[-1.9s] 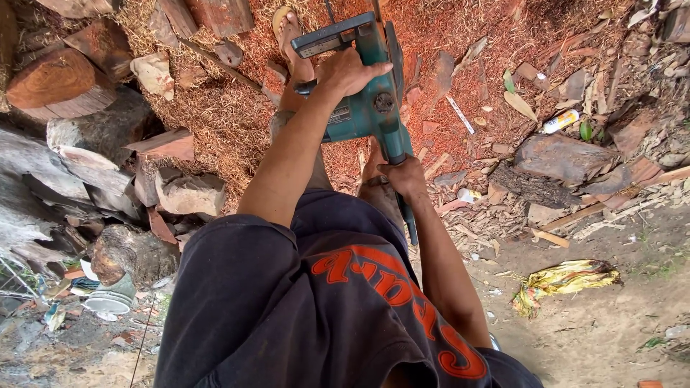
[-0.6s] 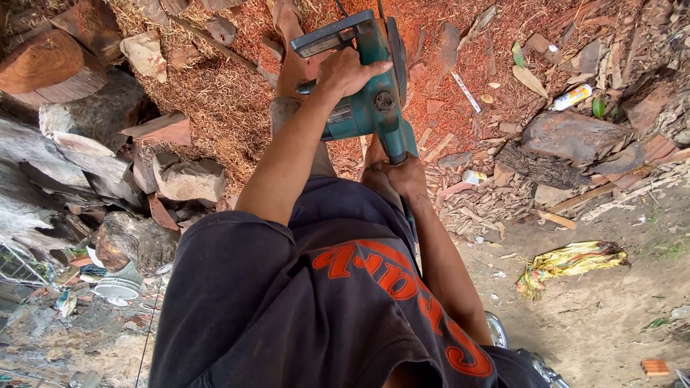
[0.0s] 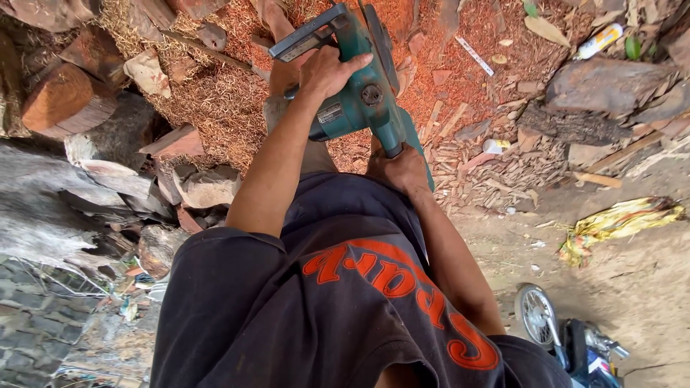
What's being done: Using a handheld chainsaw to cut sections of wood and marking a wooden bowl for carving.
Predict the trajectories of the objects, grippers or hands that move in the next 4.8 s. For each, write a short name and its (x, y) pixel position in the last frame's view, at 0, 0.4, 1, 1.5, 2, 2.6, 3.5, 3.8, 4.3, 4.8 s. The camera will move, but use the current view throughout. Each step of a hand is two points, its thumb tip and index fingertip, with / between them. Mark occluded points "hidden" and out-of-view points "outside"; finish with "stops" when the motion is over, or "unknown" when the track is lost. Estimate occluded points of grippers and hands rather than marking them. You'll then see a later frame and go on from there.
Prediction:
teal electric chainsaw: (362, 88) (366, 94) (367, 97) (368, 98) (360, 84) (361, 78) (354, 55) (354, 56) (352, 46) (347, 30)
left hand: (370, 59)/(340, 69) (372, 65)/(343, 74) (375, 71)/(348, 81) (375, 73)/(350, 83) (342, 72)/(335, 65) (338, 65)/(336, 61) (330, 42)/(326, 38) (330, 44)/(327, 42) (327, 33)/(323, 30) (319, 15)/(316, 14)
right hand: (378, 155)/(396, 149) (379, 162)/(398, 154) (382, 166)/(398, 161) (382, 168)/(398, 163) (374, 154)/(391, 149) (376, 153)/(391, 144) (372, 133)/(388, 126) (375, 135)/(388, 127) (368, 126)/(384, 119) (362, 111)/(377, 107)

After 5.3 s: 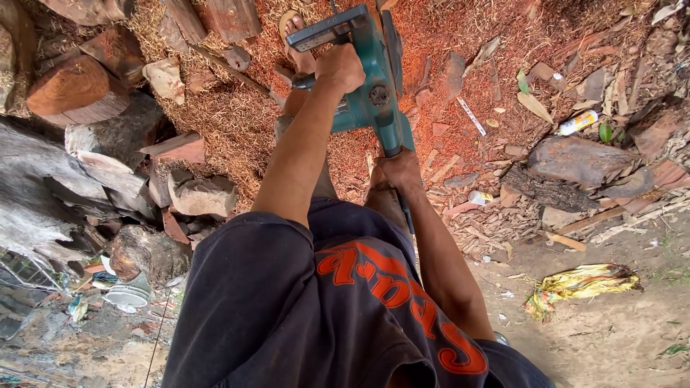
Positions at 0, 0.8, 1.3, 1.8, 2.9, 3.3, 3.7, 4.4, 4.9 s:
teal electric chainsaw: (373, 88) (369, 66) (370, 63) (369, 65) (362, 40) (361, 42) (360, 39) outside outside
left hand: (350, 73)/(348, 70) (347, 51)/(344, 50) (346, 46)/(343, 44) (345, 49)/(342, 48) (336, 25)/(336, 24) (336, 27)/(335, 26) (335, 24)/(333, 22) outside outside
right hand: (376, 160)/(388, 156) (374, 144)/(387, 139) (373, 140)/(386, 136) (371, 142)/(383, 139) (366, 124)/(379, 125) (365, 124)/(378, 125) (363, 120)/(377, 119) (363, 75)/(374, 73) (354, 37)/(368, 38)

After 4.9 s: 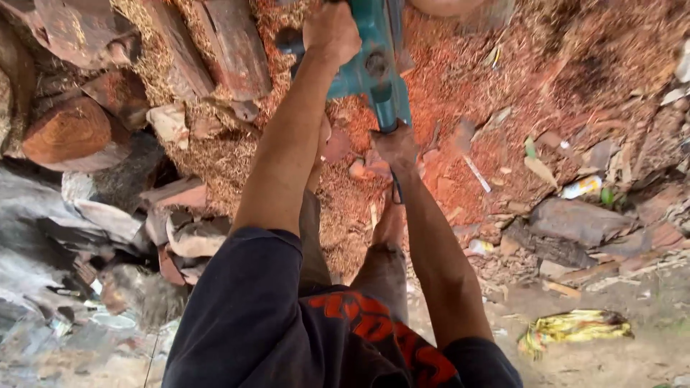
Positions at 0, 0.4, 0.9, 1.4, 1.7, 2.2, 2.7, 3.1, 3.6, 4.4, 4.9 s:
teal electric chainsaw: (370, 58) (358, 43) (358, 33) (358, 26) (357, 23) (358, 15) (367, 26) (364, 25) (358, 20) (356, 37) (354, 13)
left hand: (348, 38)/(340, 26) (333, 16)/outside (331, 8)/outside outside outside outside outside/(341, 1) outside outside (338, 19)/(321, 22) (330, 15)/(314, 9)
right hand: (371, 131)/(385, 129) (363, 126)/(374, 123) (361, 122)/(375, 115) (360, 119)/(371, 113) (361, 119)/(371, 116) (362, 115)/(372, 115) (366, 120)/(378, 120) (366, 118)/(380, 118) (366, 115)/(373, 116) (367, 126)/(375, 123) (344, 100)/(354, 110)

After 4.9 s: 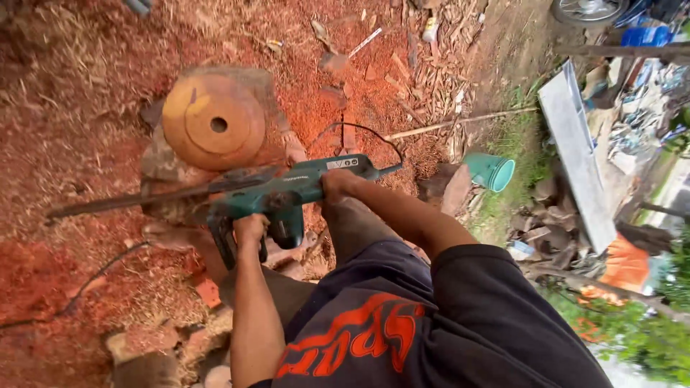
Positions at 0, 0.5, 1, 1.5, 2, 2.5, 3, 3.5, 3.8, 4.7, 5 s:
teal electric chainsaw: (270, 197) (262, 197) (268, 198) (268, 200) (263, 200) (260, 202) (255, 204) (252, 205) (249, 206) (239, 209) (237, 209)
left hand: (275, 215)/(273, 225) (262, 222)/(261, 229) (258, 218)/(257, 219) (252, 218)/(256, 221) (247, 218)/(254, 221) (241, 218)/(250, 222) (237, 220)/(243, 224) (234, 222)/(242, 225) (235, 223)/(239, 226) (230, 228)/(230, 231) (228, 229)/(225, 236)
right hand: (324, 203)/(328, 194) (324, 205)/(325, 195) (333, 194)/(330, 188) (331, 197)/(329, 189) (326, 201)/(326, 193) (325, 204)/(323, 196) (321, 207)/(321, 200) (317, 212)/(319, 205) (315, 214)/(317, 206) (305, 220)/(309, 214) (307, 219)/(311, 211)

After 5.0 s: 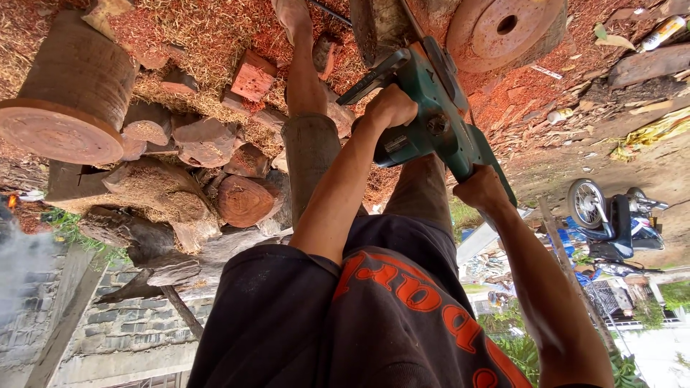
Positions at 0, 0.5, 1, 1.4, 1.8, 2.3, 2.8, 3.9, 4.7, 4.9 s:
teal electric chainsaw: (430, 114) (428, 113) (425, 112) (425, 113) (425, 112) (422, 110) (421, 116) (470, 179) (469, 145) (465, 134)
left hand: (404, 116)/(397, 118) (405, 115)/(398, 120) (402, 115)/(397, 116) (402, 113)/(396, 115) (400, 114)/(396, 115) (398, 112)/(392, 114) (398, 110)/(396, 105) (457, 187)/(449, 182) (457, 158)/(453, 152) (455, 148)/(450, 141)
right hand: (463, 190)/(464, 184) (460, 192)/(462, 184) (459, 192)/(461, 186) (456, 192)/(459, 186) (454, 194)/(459, 189) (451, 193)/(457, 189) (443, 190)/(455, 179) (484, 208)/(493, 194) (477, 172)/(482, 165) (473, 161)/(477, 153)

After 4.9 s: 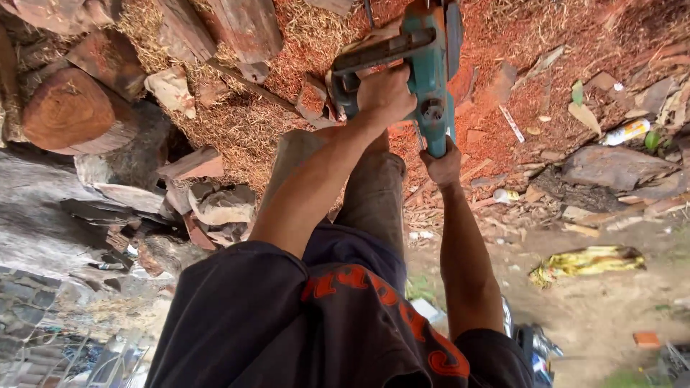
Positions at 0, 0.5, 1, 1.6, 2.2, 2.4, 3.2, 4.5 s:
teal electric chainsaw: (427, 91) (418, 85) (413, 80) (411, 74) (413, 74) (413, 73) (413, 75) (414, 79)
left hand: (408, 96)/(403, 84) (407, 88)/(400, 79) (428, 53)/(403, 63) (428, 50)/(400, 50) (429, 47)/(402, 43) (429, 48)/(401, 41) (429, 48)/(405, 44) (432, 49)/(406, 44)
right hand: (424, 151)/(432, 142) (414, 140)/(423, 134) (410, 130)/(414, 119) (410, 126)/(416, 117) (410, 130)/(420, 118) stops

